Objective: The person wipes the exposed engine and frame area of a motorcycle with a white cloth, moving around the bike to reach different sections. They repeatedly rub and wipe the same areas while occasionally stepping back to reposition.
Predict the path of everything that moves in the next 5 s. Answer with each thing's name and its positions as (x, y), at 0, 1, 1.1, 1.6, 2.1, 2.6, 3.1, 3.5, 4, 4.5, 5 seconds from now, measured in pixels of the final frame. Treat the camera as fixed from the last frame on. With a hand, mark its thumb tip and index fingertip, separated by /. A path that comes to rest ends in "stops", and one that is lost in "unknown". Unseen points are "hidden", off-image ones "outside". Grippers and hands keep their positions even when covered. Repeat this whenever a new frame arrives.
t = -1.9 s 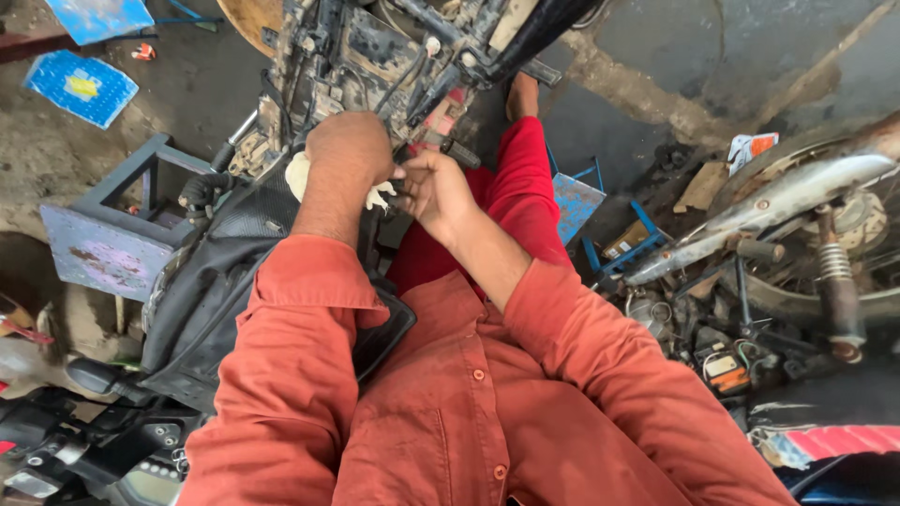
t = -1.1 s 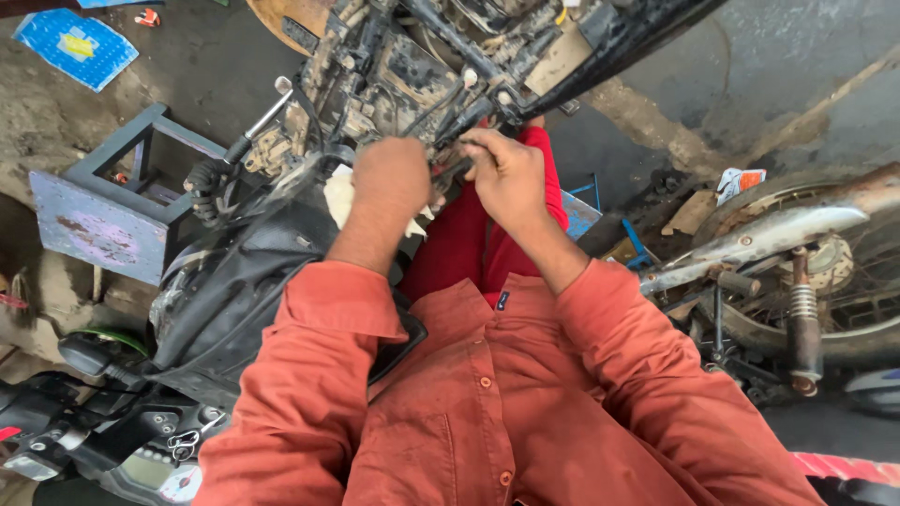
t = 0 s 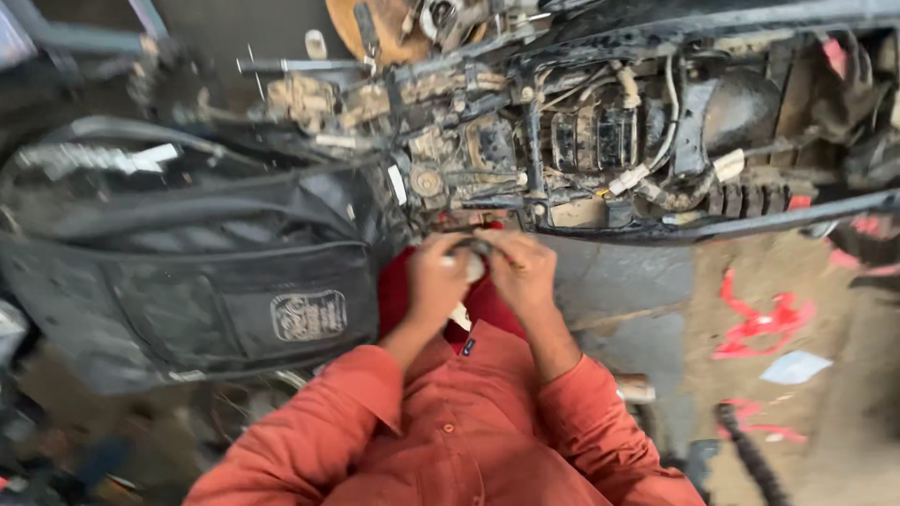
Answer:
white cloth: (461, 312) (487, 247) (483, 279) (485, 263) (478, 268) (325, 447) (284, 489) outside (468, 281) (456, 255) (449, 253)
metal T-handle socket wrench: hidden hidden hidden hidden (258, 478) (258, 426) (239, 442) outside (532, 251) (463, 224) (378, 177)
black strap: (471, 246) (456, 205) (463, 207) (492, 181) (471, 173) hidden hidden hidden hidden hidden hidden
left hand: (462, 249)/(464, 239) (468, 211)/(472, 206) (473, 213)/(471, 206) (485, 198)/(498, 214) (493, 199)/(486, 207) (265, 470)/(253, 446) (196, 490)/(225, 473) outside/(302, 486) (451, 193)/(482, 209) (441, 164)/(475, 173) (459, 203)/(469, 190)
right hand: (496, 246)/(482, 232) (466, 205)/(450, 179) (461, 221)/(454, 189) (518, 173)/(521, 169) (481, 180)/(481, 139) (449, 302)/(435, 283) outside outside (595, 336)/(597, 317) (445, 292)/(412, 261) (356, 246)/(345, 236)

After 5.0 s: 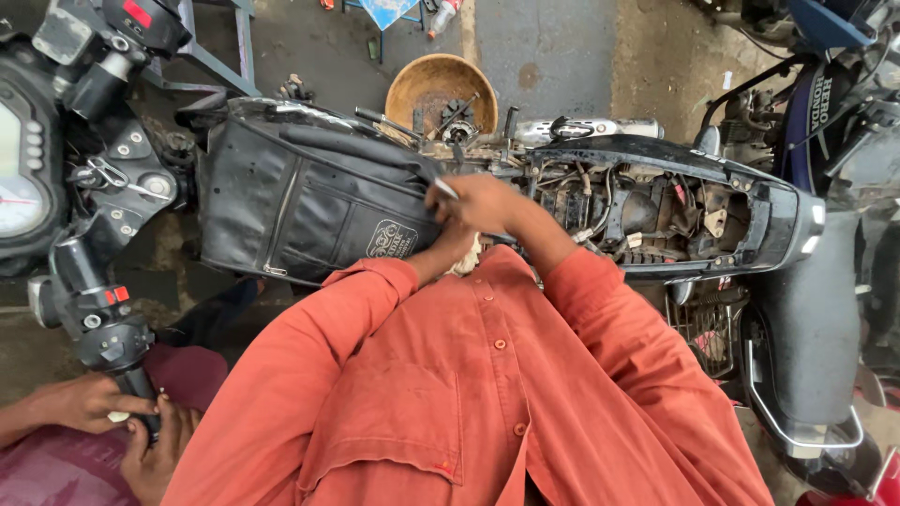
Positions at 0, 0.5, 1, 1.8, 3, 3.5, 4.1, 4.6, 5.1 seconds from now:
white cloth: (468, 256) hidden hidden hidden hidden hidden hidden (463, 244) (368, 240)
metal T-handle socket wrench: (446, 190) (492, 222) (476, 194) (457, 208) (487, 217) (465, 220) (514, 214) (484, 215) (471, 215)
left hand: (488, 220)/(491, 218) (496, 217)/(496, 201) (488, 211)/(491, 208) (489, 227)/(491, 214) (481, 223)/(490, 206) (490, 227)/(488, 222) (500, 201)/(496, 195) (476, 209)/(480, 175) (353, 180)/(363, 177)
right hand: (449, 204)/(438, 202) (483, 207)/(492, 170) (466, 194)/(469, 172) (449, 218)/(449, 205) (499, 144)/(504, 129) (452, 228)/(470, 216) (509, 173)/(501, 147) (476, 219)/(501, 214) (463, 230)/(465, 239)

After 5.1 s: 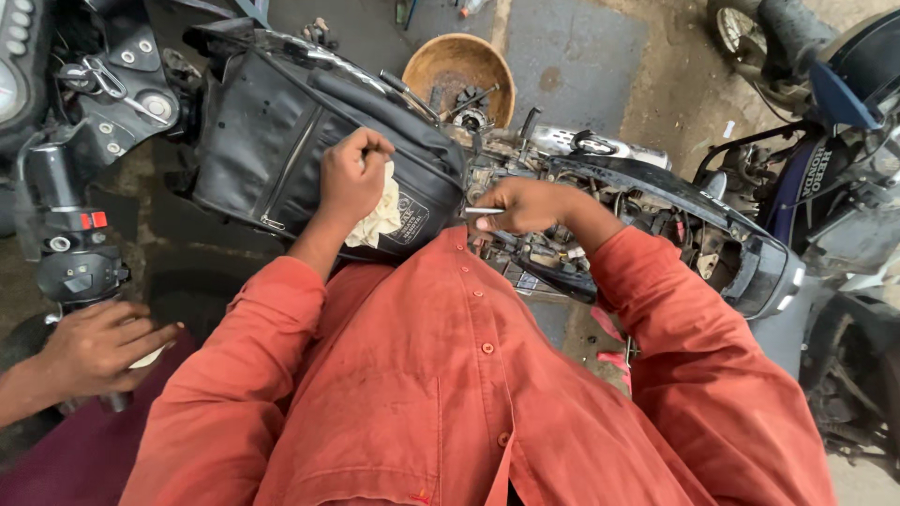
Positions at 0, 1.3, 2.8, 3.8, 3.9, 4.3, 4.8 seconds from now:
white cloth: (377, 214) (384, 211) (454, 207) (406, 257) (400, 263) (347, 311) (314, 342)
metal T-handle socket wrench: (485, 211) (507, 232) hidden (517, 195) (548, 224) (360, 238) hidden
left hand: (374, 147)/(386, 147) (376, 153)/(385, 155) (530, 160)/(532, 159) (496, 169)/(499, 168) (428, 206)/(439, 204) (352, 276)/(342, 283) (268, 305)/(284, 315)
right hand: (476, 225)/(475, 234) (502, 240)/(515, 211) (495, 185)/(488, 182) (516, 222)/(494, 211) (545, 256)/(515, 237) (318, 246)/(296, 223) (324, 285)/(318, 276)

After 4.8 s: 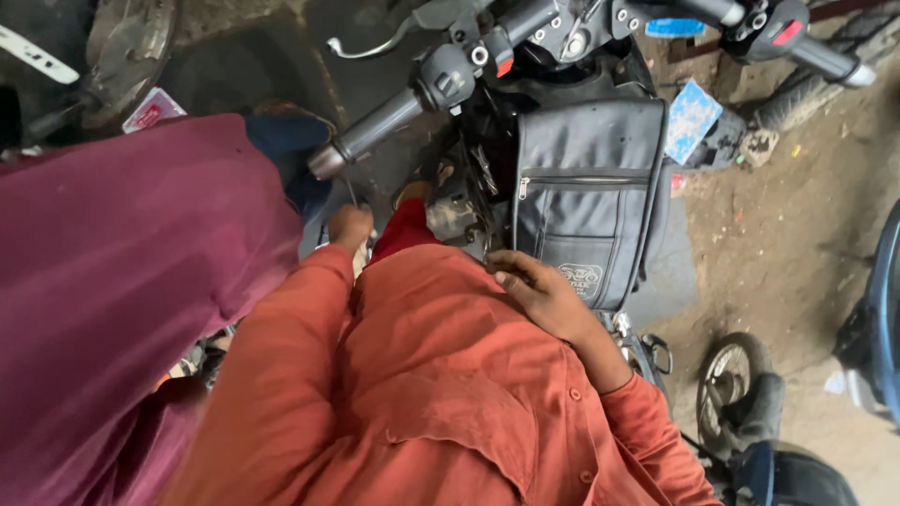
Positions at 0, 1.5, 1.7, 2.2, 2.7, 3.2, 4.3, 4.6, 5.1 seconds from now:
white cloth: (360, 257) (441, 199) (511, 220) (618, 266) (597, 278) (621, 202) (613, 239) (616, 255) (612, 231)
black strap: hidden hidden hidden hidden hidden (600, 279) (574, 309) (579, 317) (572, 305)
left hand: (371, 198)/(363, 213) (467, 163)/(465, 158) (527, 191)/(526, 193) (647, 332)/(653, 322) (629, 315)/(621, 303) (607, 260)/(610, 244) (597, 286)/(595, 280) (590, 312)/(581, 301) (594, 271)/(590, 265)
right hand: (501, 277)/(492, 261) (600, 306)/(595, 293) (613, 297)/(609, 290) (583, 303)/(580, 292) (604, 362)/(603, 360) (598, 293)/(610, 279) (571, 308)/(574, 308) stops

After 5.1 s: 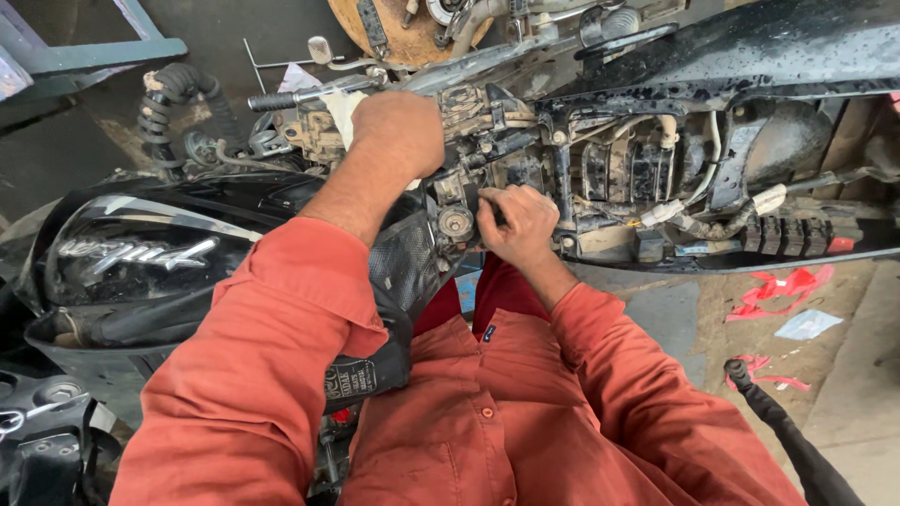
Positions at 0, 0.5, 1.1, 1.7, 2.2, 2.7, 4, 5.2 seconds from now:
white cloth: (346, 115) (371, 92) (372, 109) (374, 93) (375, 98) (373, 105) (367, 89) (405, 161)
black strap: (475, 200) (470, 196) (472, 196) (473, 194) (469, 192) (463, 180) hidden (452, 134)
left hand: (420, 149)/(419, 137) (430, 142)/(430, 137) (432, 148)/(433, 138) (444, 149)/(430, 126) (437, 135)/(437, 129) (431, 141)/(434, 132) (445, 161)/(414, 117) (448, 156)/(432, 120)
right hand: (484, 199)/(484, 195) (483, 197)/(483, 195) (485, 198)/(484, 195) (485, 199)/(485, 197) (478, 205)/(474, 191) (480, 222)/(465, 188) (478, 214)/(471, 197) (475, 216)/(471, 202)

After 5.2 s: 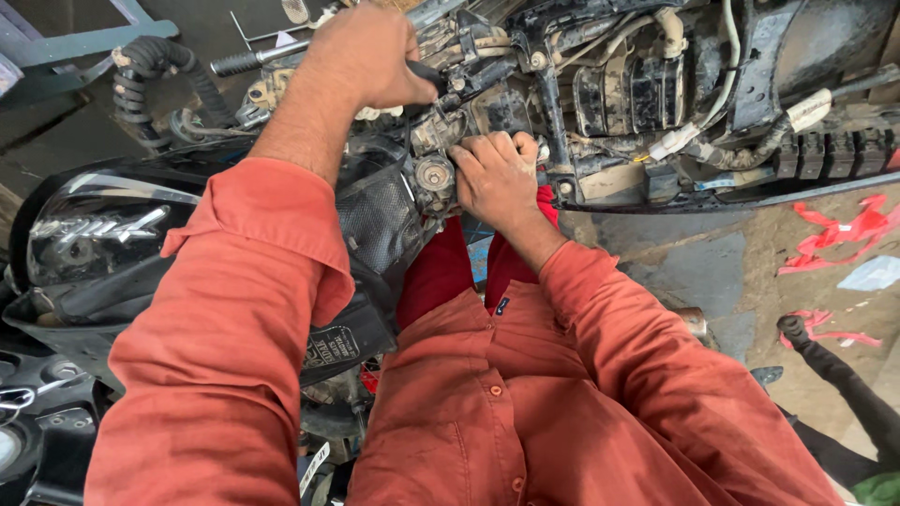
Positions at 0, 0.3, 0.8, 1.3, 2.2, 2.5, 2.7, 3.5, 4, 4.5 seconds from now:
white cloth: (377, 111) (368, 92) (353, 57) (337, 20) (251, 37) (344, 112) (330, 110) (336, 109) (346, 107) (350, 105)
black strap: (426, 74) (424, 78) (421, 77) (434, 106) (462, 164) (461, 194) (497, 209) (369, 61) (380, 40) (397, 51)
left hand: (423, 100)/(402, 60) (426, 97)/(403, 65) (419, 97)/(407, 62) (426, 102)/(396, 68) (378, 106)/(357, 73) (434, 172)/(418, 169) (412, 157)/(403, 152) (431, 104)/(408, 121) (416, 141)/(403, 114) (419, 134)/(412, 118)
right hand: (461, 166)/(453, 150) (461, 164)/(452, 150) (462, 164)/(453, 145) (462, 164)/(454, 149) (496, 211)/(501, 204) (491, 234)/(496, 234) (525, 265)/(532, 267) outside outside outside

